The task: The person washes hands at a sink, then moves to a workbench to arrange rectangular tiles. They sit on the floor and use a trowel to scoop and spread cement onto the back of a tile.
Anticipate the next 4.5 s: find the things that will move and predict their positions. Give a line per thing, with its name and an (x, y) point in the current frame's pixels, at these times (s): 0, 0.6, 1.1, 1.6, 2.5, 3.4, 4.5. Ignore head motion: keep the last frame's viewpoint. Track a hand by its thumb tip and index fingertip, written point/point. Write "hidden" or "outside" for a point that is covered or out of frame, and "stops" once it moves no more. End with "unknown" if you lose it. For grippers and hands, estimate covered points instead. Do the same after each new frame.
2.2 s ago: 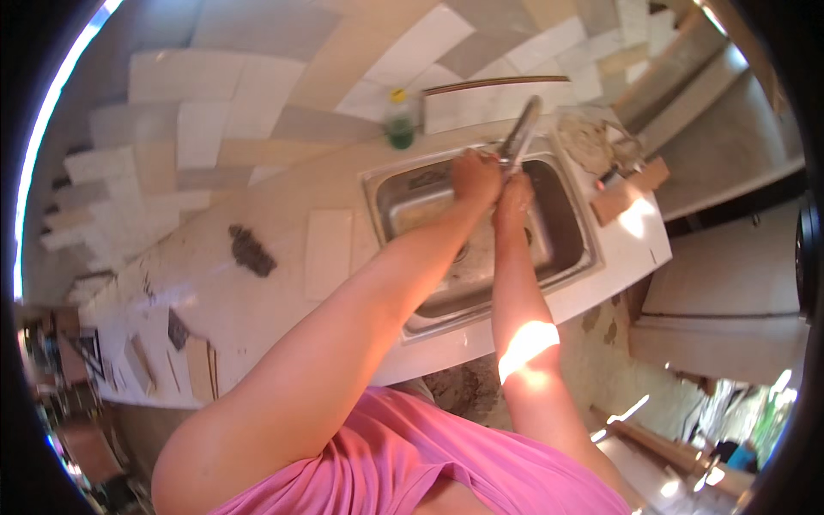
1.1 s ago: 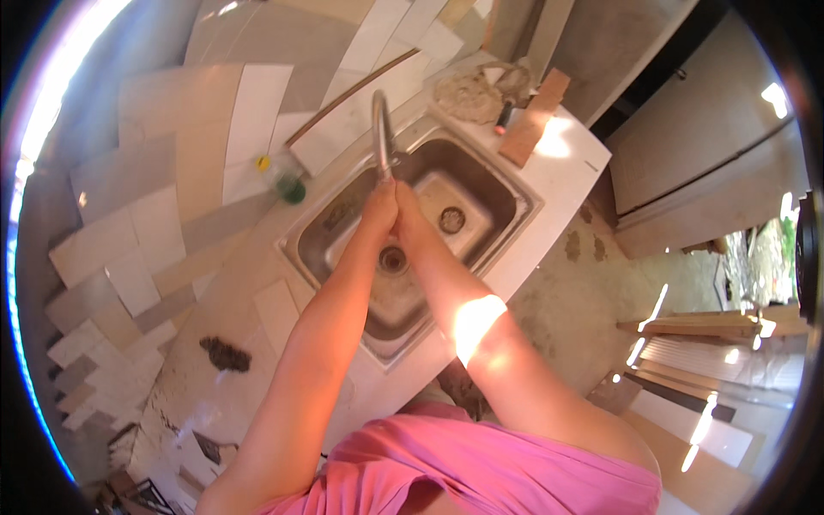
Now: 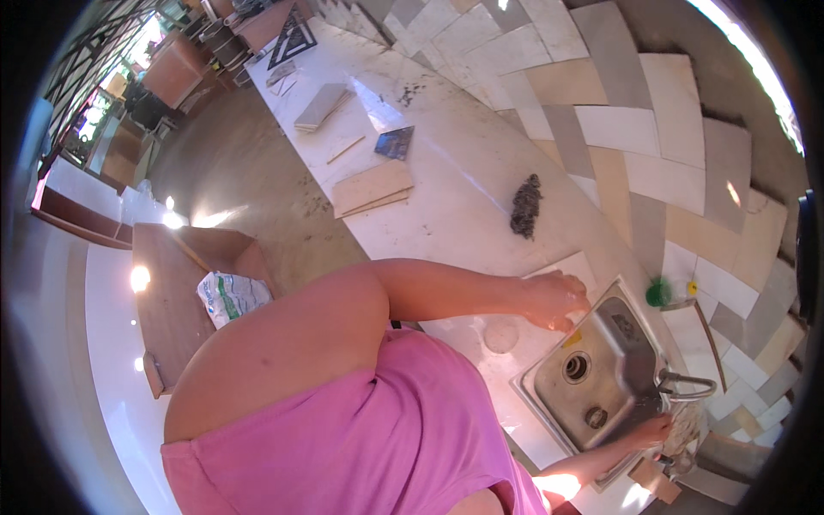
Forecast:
left hand: (567, 331)/(582, 310) (394, 204)/(404, 182) (279, 180)/(283, 170) (260, 177)/(263, 172) (276, 211)/(280, 210) (243, 245)/(241, 248) (242, 232)/(243, 233)
right hand: (664, 405)/(667, 411) (605, 405)/(608, 399) (421, 321)/(424, 330) (392, 307)/(391, 312) (288, 352)/(284, 359) (350, 369)/(348, 376) (338, 357)/(338, 366)

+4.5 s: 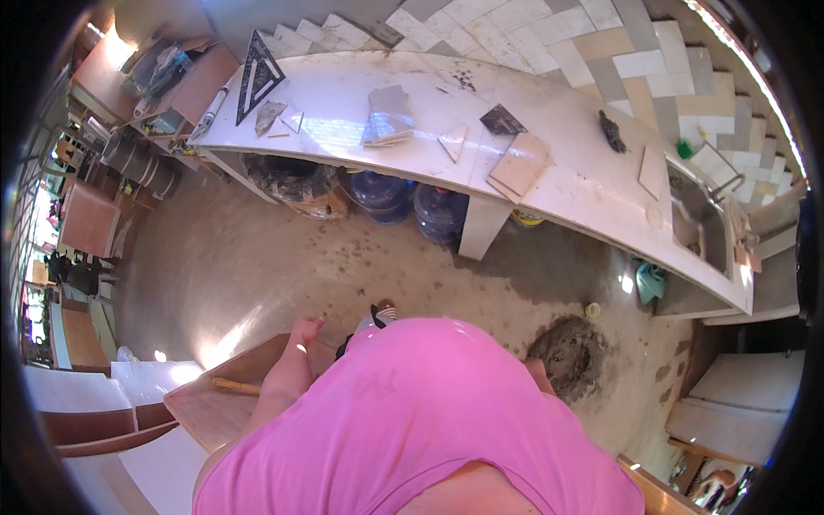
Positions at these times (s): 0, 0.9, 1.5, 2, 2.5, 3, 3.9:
gray rectangular tile: (389, 113) (391, 108) (393, 93) (269, 72) (221, 87) (219, 73) (264, 48)
left hand: (323, 319)/(318, 322) (282, 257)/(281, 260) (262, 176)/(263, 176) (239, 76)/(260, 82) (207, 86)/(211, 81) (202, 73)/(204, 70) (254, 39)/(255, 36)
right hand: (516, 360)/(520, 368) (404, 140)/(423, 114) (406, 121)/(429, 98) (292, 103)/(287, 70) (229, 94)/(227, 68) (230, 88)/(248, 74) (278, 56)/(285, 53)

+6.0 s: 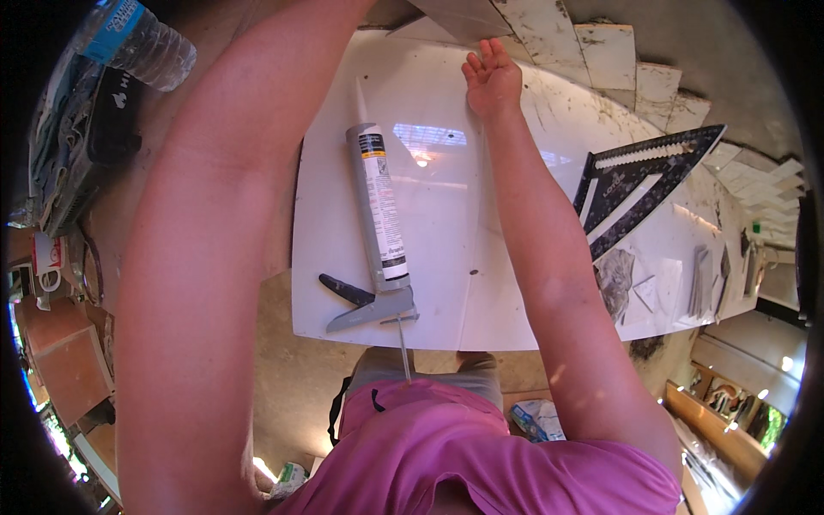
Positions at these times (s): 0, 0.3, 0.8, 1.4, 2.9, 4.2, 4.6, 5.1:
gray rectangular tile: (463, 15) (459, 8) (420, 18) (653, 417) (716, 302) (714, 282) stops
left hand: outside outside outside (665, 388)/(671, 363) (678, 246)/(668, 232) (676, 274)/(666, 262) (682, 278)/(673, 272) (680, 279)/(670, 269)
right hand: (496, 49)/(492, 40) (481, 52)/(485, 35) (447, 70)/(460, 58) (620, 411)/(676, 391) (700, 317)/(713, 301) (694, 291)/(707, 265) (687, 297)/(701, 262) (694, 288)/(713, 264)

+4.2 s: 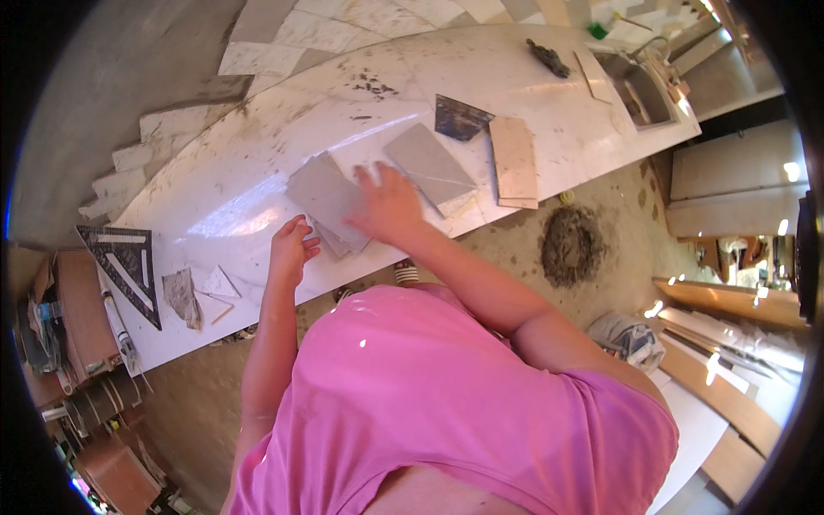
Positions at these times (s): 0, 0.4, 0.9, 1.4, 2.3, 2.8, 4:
beige rectangular tile: (514, 158) (514, 158) (514, 158) (515, 150) (537, 146) (492, 139) (135, 405)
left hand: (307, 224)/(306, 216) (326, 220)/(329, 217) (317, 224)/(318, 219) (283, 221)/(285, 218) (277, 227)/(279, 222) (277, 220)/(289, 217) (136, 415)/(132, 406)
right hand: (349, 221)/(362, 168) (338, 238)/(342, 175) (368, 213)/(377, 155) (494, 187)/(529, 166) (535, 174)/(543, 161) (496, 202)/(505, 149) (146, 380)/(136, 369)

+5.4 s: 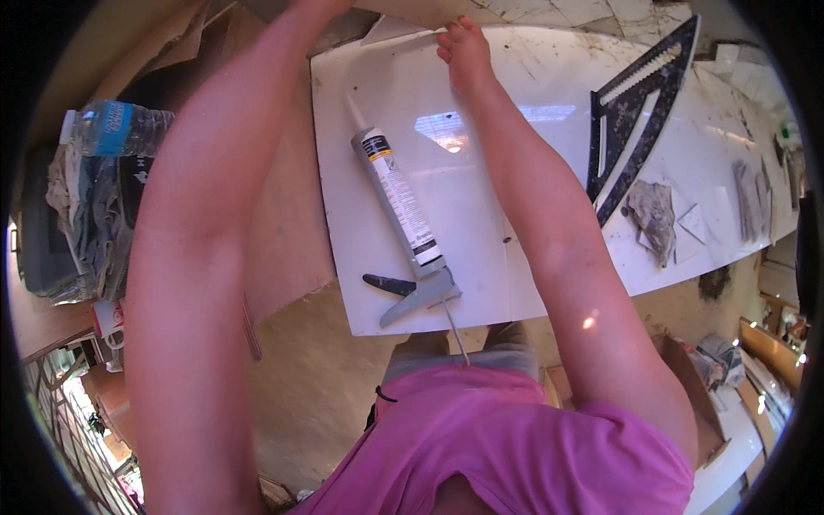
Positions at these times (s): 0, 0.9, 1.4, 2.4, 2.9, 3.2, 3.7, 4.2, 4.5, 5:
beige rectangular tile: (412, 9) (422, 15) (425, 8) (419, 3) outside (399, 13) (486, 10) outside (425, 2) outside
right hand: (448, 28)/(459, 18) (449, 24)/(452, 16) (451, 27)/(468, 15) (449, 31)/(464, 12) (471, 32)/(469, 30) (443, 26)/outside (538, 32)/(561, 18) (493, 47)/(501, 38) (456, 44)/(473, 32) (444, 34)/(456, 23)

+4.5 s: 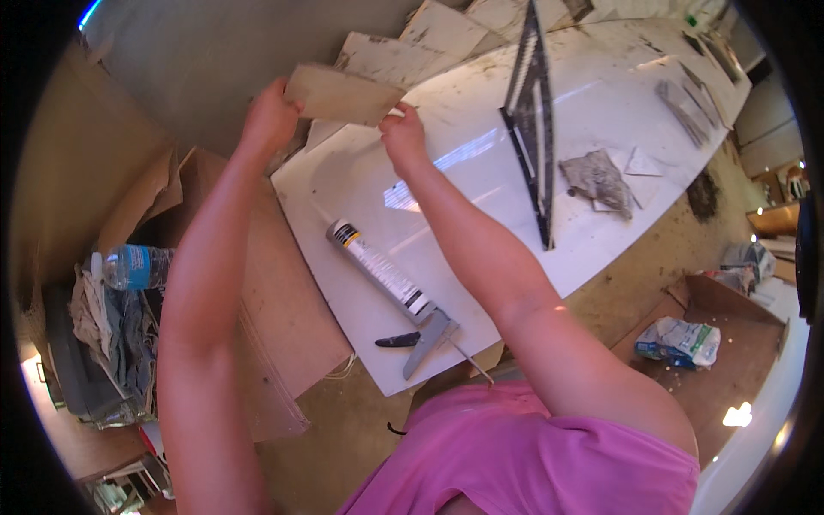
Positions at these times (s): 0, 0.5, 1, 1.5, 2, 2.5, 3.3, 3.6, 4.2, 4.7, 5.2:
beige rectangular tile: (344, 95) (332, 94) (326, 103) (329, 102) (324, 107) (328, 96) stops
left hand: (295, 101)/(287, 84) (289, 103)/(278, 93) (281, 109)/(273, 102) (284, 106)/(272, 98) (280, 110)/(273, 103) stops
right hand: (382, 120)/(391, 103) (370, 114)/(376, 99) (367, 110)/(370, 97) (371, 102)/(367, 93) (369, 104)/(367, 97) (367, 115)/(375, 96) (362, 116)/(371, 96) stops

